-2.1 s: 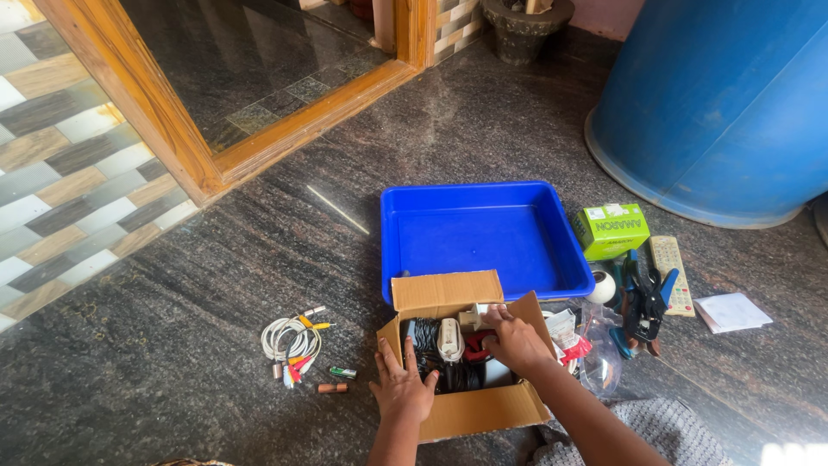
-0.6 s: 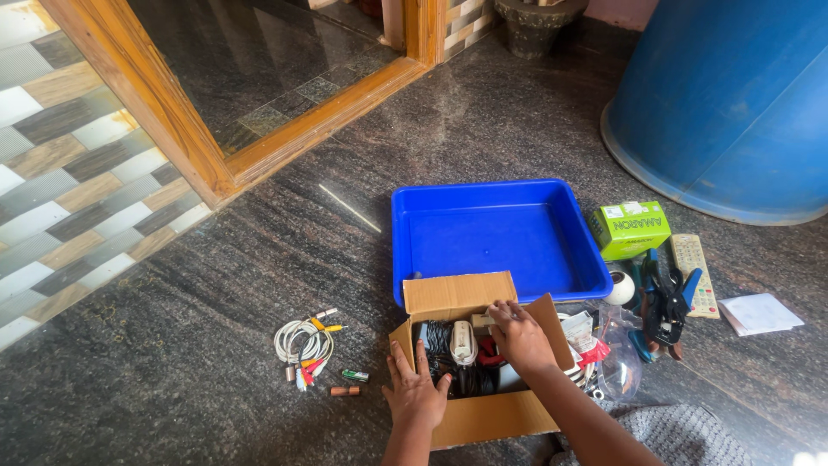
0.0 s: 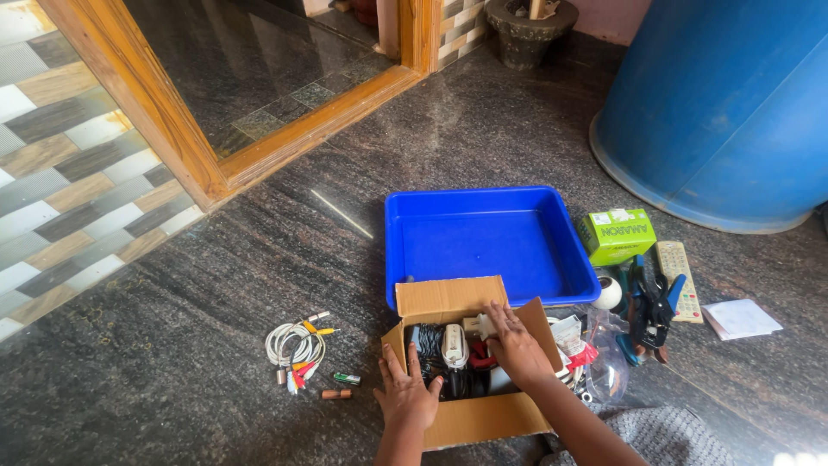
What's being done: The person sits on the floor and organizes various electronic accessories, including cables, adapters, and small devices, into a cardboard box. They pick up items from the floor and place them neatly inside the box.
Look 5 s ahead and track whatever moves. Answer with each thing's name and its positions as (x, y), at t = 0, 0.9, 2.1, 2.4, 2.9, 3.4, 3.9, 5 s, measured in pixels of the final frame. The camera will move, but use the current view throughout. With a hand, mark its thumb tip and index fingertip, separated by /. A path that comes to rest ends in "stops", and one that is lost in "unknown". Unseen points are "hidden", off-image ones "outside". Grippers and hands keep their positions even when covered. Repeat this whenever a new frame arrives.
white cube charger: (489, 324) (494, 331) (503, 309) (497, 324) (487, 322) (485, 321) (488, 319) (491, 321)
right hand: (493, 342)/(489, 303) (499, 342)/(500, 313) (506, 301)/(524, 296) (486, 328)/(503, 312) (482, 322)/(494, 311) (489, 333)/(491, 308) (499, 341)/(470, 314) (487, 343)/(484, 310)

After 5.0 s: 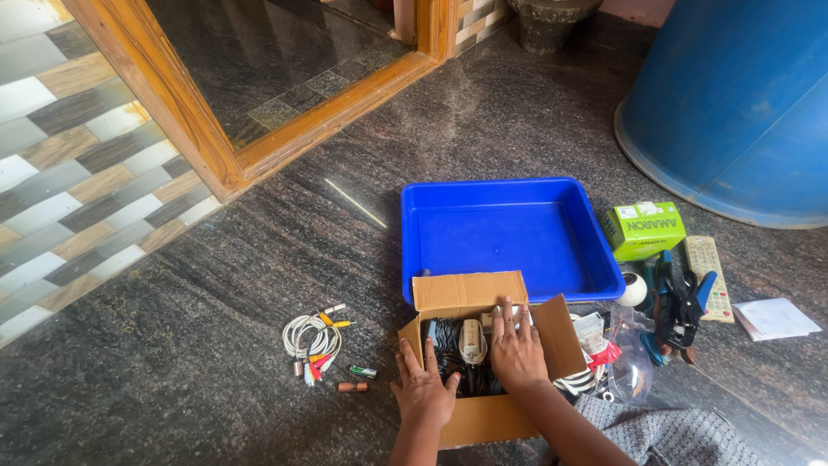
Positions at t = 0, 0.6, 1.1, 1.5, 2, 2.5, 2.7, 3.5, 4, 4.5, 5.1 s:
right hand: (505, 339)/(503, 305) (497, 344)/(501, 307) (501, 335)/(499, 311) (523, 329)/(515, 303) (525, 333)/(509, 308) (520, 332)/(510, 306) (507, 329)/(500, 312) (489, 372)/(469, 348) (478, 360)/(472, 353) (473, 337)/(481, 330) (459, 335)/(476, 318)

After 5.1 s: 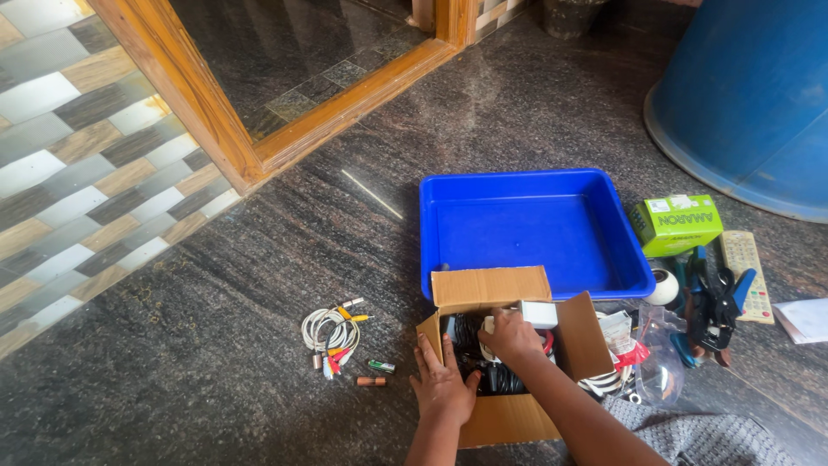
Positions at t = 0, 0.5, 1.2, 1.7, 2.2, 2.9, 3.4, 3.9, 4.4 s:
right hand: (479, 333)/(497, 316) (480, 336)/(503, 313) (477, 335)/(502, 314) (501, 346)/(508, 322) (514, 397)/(511, 372) (635, 379)/(637, 364) (596, 371)/(610, 350) (593, 365)/(601, 354) (599, 365)/(602, 355)

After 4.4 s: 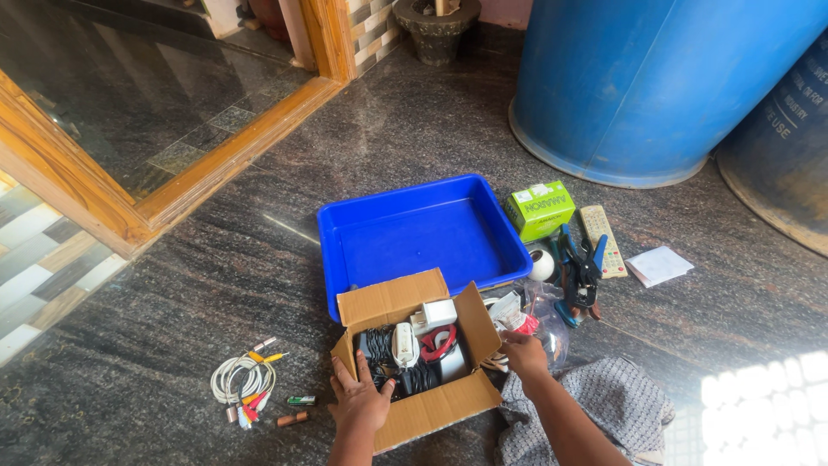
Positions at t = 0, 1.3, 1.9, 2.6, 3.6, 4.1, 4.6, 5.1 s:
red and white plastic packet: (514, 317) (514, 317) (508, 322) (510, 337) (527, 364) (529, 360) (543, 316) (461, 331)
right hand: (503, 346)/(505, 336) (538, 351)/(544, 336) (509, 342)/(521, 306) (502, 349)/(518, 334) (534, 354)/(545, 350) (540, 351)/(547, 353) (559, 312)/(563, 312) (468, 318)/(469, 311)

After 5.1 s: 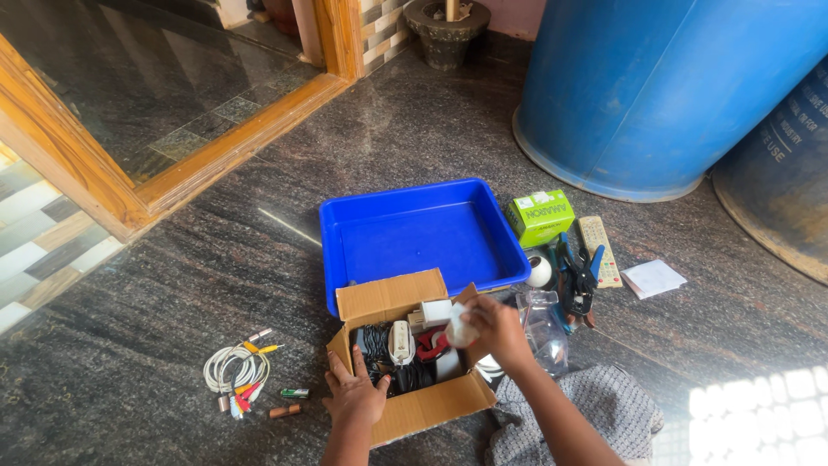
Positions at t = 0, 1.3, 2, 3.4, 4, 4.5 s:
red and white plastic packet: (458, 329) (441, 366) stops
right hand: (466, 317)/(467, 311) (458, 374)/(436, 348) (459, 357)/(448, 355) (449, 384)/(454, 379) (466, 337)/(450, 335) (524, 335)/(513, 321)

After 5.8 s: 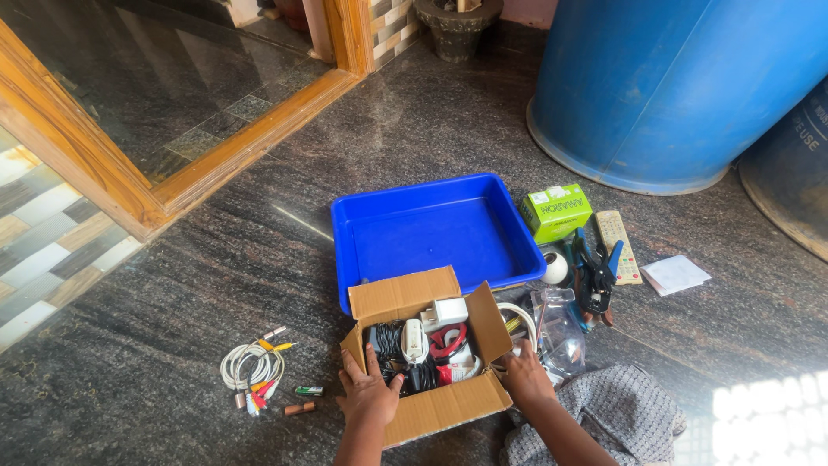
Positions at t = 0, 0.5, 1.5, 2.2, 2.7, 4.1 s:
small flat white device: (505, 361) (507, 364) (465, 306) (421, 383) (420, 385) (427, 382)
right hand: (512, 382)/(503, 359) (511, 380)/(510, 376) (478, 310)/(478, 290) (439, 385)/(421, 361) (442, 379)/(428, 369) (476, 324)/(475, 316)

